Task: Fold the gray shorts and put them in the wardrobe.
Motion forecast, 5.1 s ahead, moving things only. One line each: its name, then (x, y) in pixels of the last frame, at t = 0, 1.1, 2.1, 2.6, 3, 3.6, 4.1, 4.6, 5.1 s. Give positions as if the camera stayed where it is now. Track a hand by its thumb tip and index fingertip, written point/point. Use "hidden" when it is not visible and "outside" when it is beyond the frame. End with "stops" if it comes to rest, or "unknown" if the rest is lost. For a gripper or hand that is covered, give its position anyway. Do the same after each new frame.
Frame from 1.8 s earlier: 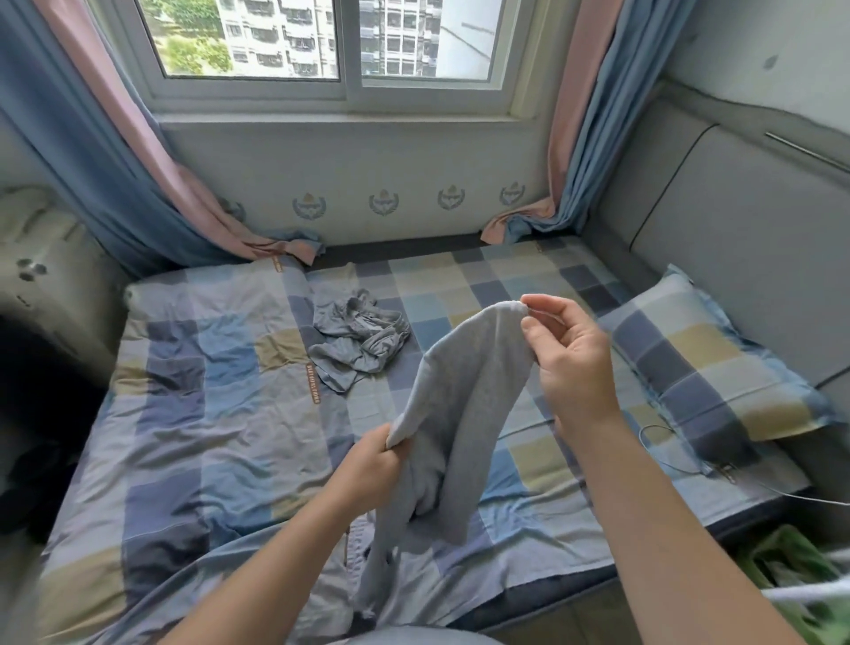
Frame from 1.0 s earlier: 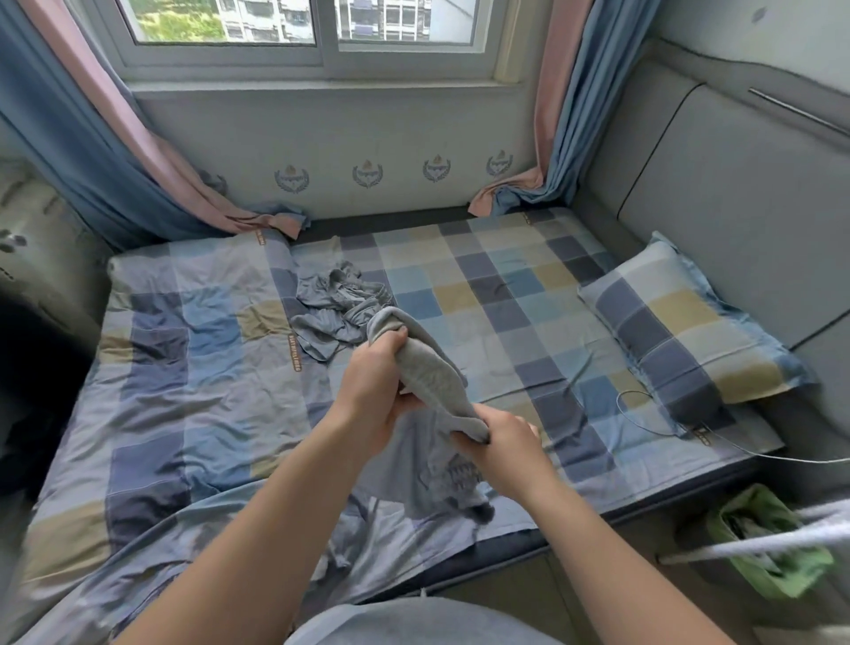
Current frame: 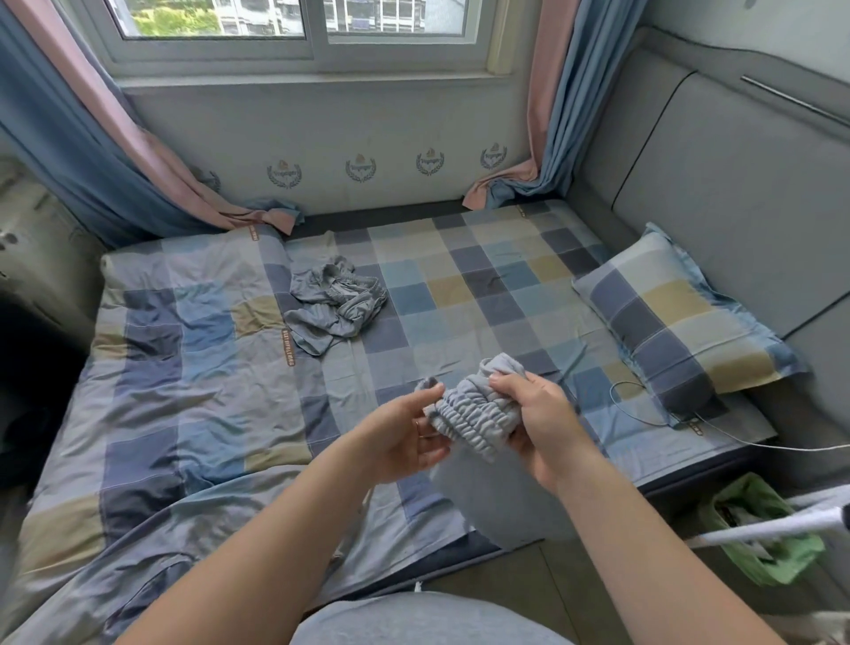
heather gray shorts: (486, 446) (398, 470) (425, 436) (412, 458) (425, 467) (412, 437) (412, 407) (424, 433) (420, 430)
left hand: (448, 389)/(457, 413) (396, 400)/(405, 404) (306, 388)/(324, 379) (267, 421)/(292, 413) (296, 419)/(289, 417) (292, 412)/(311, 387) (295, 360)/(286, 376) (327, 363)/(337, 373) (410, 375)/(428, 349)
right hand: (489, 381)/(477, 380) (449, 430)/(437, 426) (524, 399)/(501, 396) (558, 423)/(539, 410) (549, 423)/(528, 409) (536, 392)/(521, 374) (539, 355)/(542, 365) (531, 353)/(537, 371) (448, 366)/(440, 368)

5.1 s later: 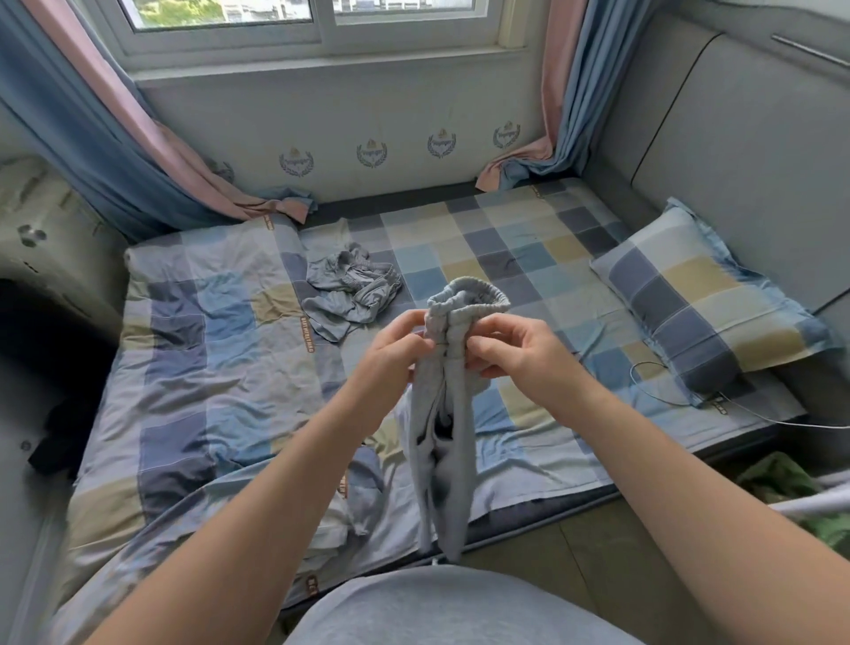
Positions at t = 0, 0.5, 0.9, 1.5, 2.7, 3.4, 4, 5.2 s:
heather gray shorts: (445, 406) (449, 397) (444, 437) (457, 349) (429, 486) (431, 476) (428, 480) outside
left hand: (434, 352)/(451, 327) (441, 369)/(446, 343) (408, 369)/(416, 348) (407, 348)/(410, 325) (387, 539)/(387, 534) (408, 460)/(384, 445) (415, 470)/(395, 470) outside
right hand: (471, 343)/(462, 345) (505, 333)/(532, 294) (481, 386)/(471, 379) (482, 339)/(488, 322) (443, 546)/(451, 543) (463, 465)/(488, 456) (448, 481)/(464, 485) outside

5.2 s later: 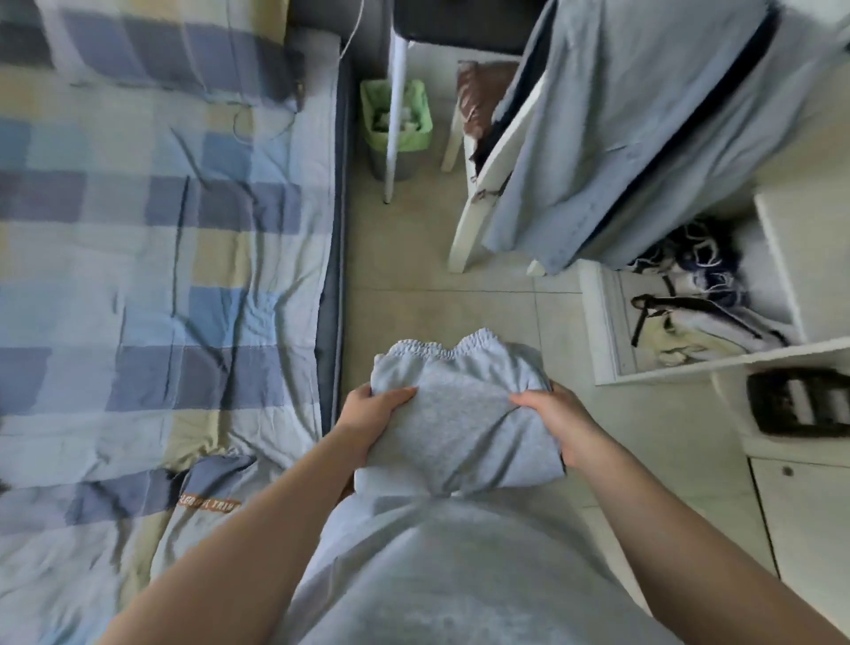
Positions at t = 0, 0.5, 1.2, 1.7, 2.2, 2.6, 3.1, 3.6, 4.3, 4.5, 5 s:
heather gray shorts: (458, 419) (680, 304) outside outside outside outside outside outside outside stops
left hand: (419, 392)/(405, 393) (671, 248)/(647, 247) outside outside outside outside outside outside outside outside outside
right hand: (509, 400)/(510, 388) (765, 308)/(777, 284) outside outside outside outside outside outside outside outside outside

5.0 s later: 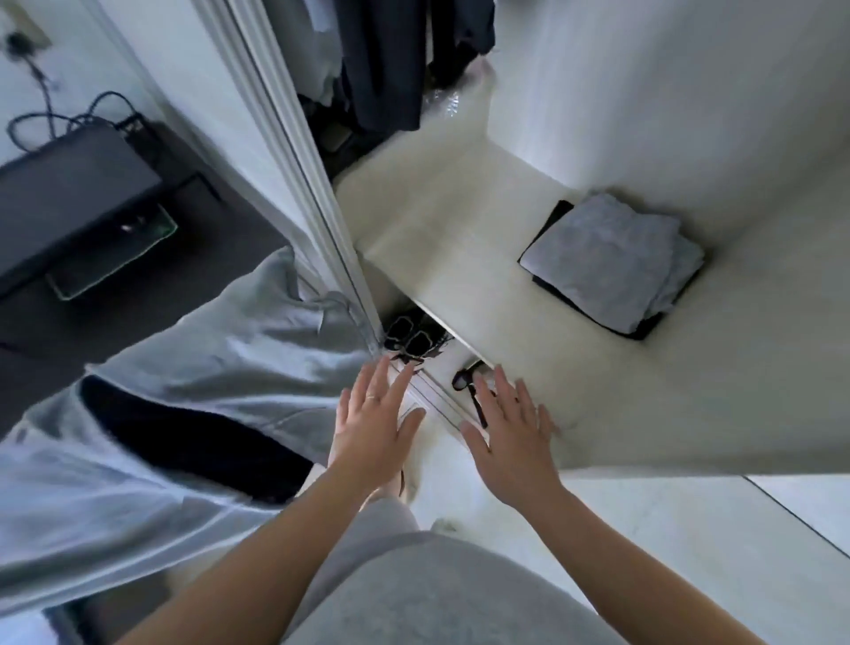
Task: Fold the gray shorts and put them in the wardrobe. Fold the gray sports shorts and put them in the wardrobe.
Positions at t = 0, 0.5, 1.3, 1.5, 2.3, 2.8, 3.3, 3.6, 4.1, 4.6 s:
left hand: (418, 405)/(408, 360) (200, 604)/(160, 555) outside outside unknown
right hand: (468, 420)/(478, 373) (264, 582)/(251, 512) outside outside unknown

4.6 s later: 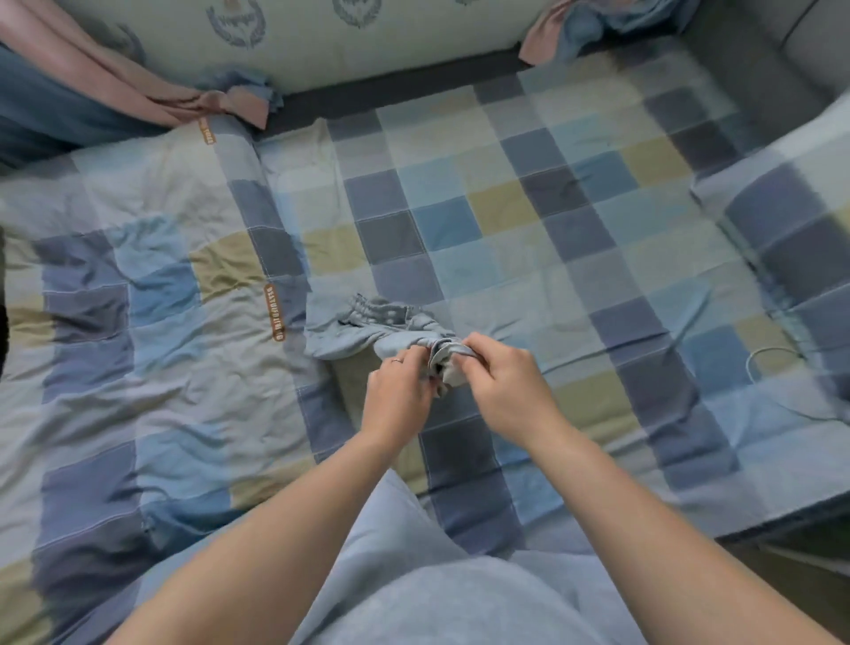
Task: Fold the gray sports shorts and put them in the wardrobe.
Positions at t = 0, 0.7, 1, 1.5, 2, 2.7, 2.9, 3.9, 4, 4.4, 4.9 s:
gray sports shorts with white drawstring: (392, 335) (724, 592) outside (647, 599) (189, 603) outside (195, 643) outside outside outside outside
left hand: (432, 379)/(428, 361) (634, 477)/(666, 489) outside outside outside unknown
right hand: (458, 355)/(468, 371) outside unknown

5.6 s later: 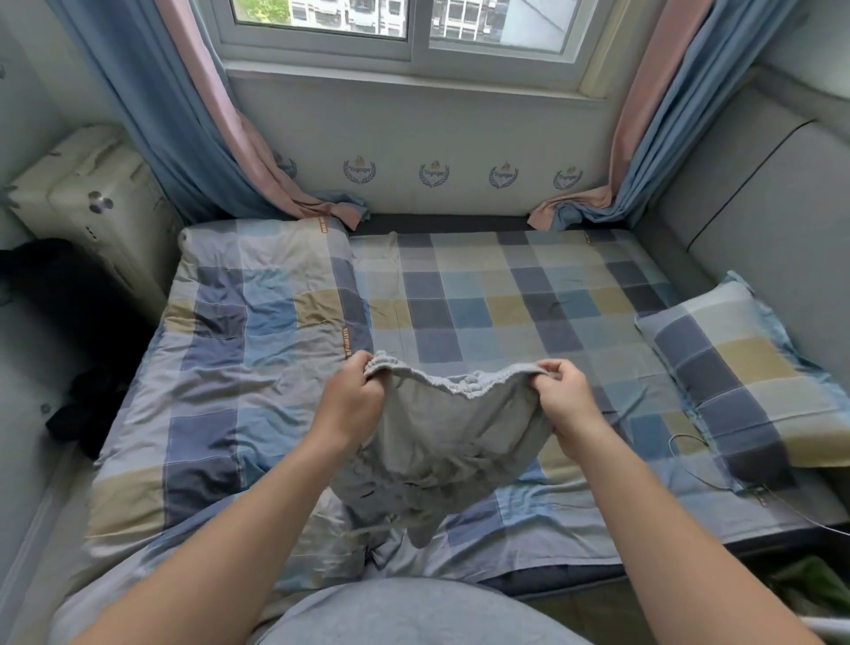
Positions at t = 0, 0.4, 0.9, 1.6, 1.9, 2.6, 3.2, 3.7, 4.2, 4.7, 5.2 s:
gray sports shorts with white drawstring: (438, 439) (374, 464) (380, 432) (404, 441) (400, 430) (400, 408) (397, 372) (396, 427) (419, 382) (499, 417) (588, 395)
left hand: (374, 374)/(381, 379) (408, 357)/(416, 355) (283, 364)/(300, 361) (232, 423)/(244, 416) (233, 420)/(237, 404) (261, 352)/(266, 359) (264, 317)/(273, 324) (380, 309)/(392, 305) (432, 347)/(422, 322) (491, 342)/(493, 328) (541, 364)/(545, 345)
right hand: (533, 375)/(530, 369) (397, 421)/(392, 396) (493, 378)/(479, 379) (568, 401)/(541, 386) (558, 395)/(552, 387) (535, 347)/(537, 348) (545, 296)/(551, 313) (430, 310)/(430, 315) (478, 311)/(456, 287) (550, 369)/(510, 365) (607, 370)/(597, 355)

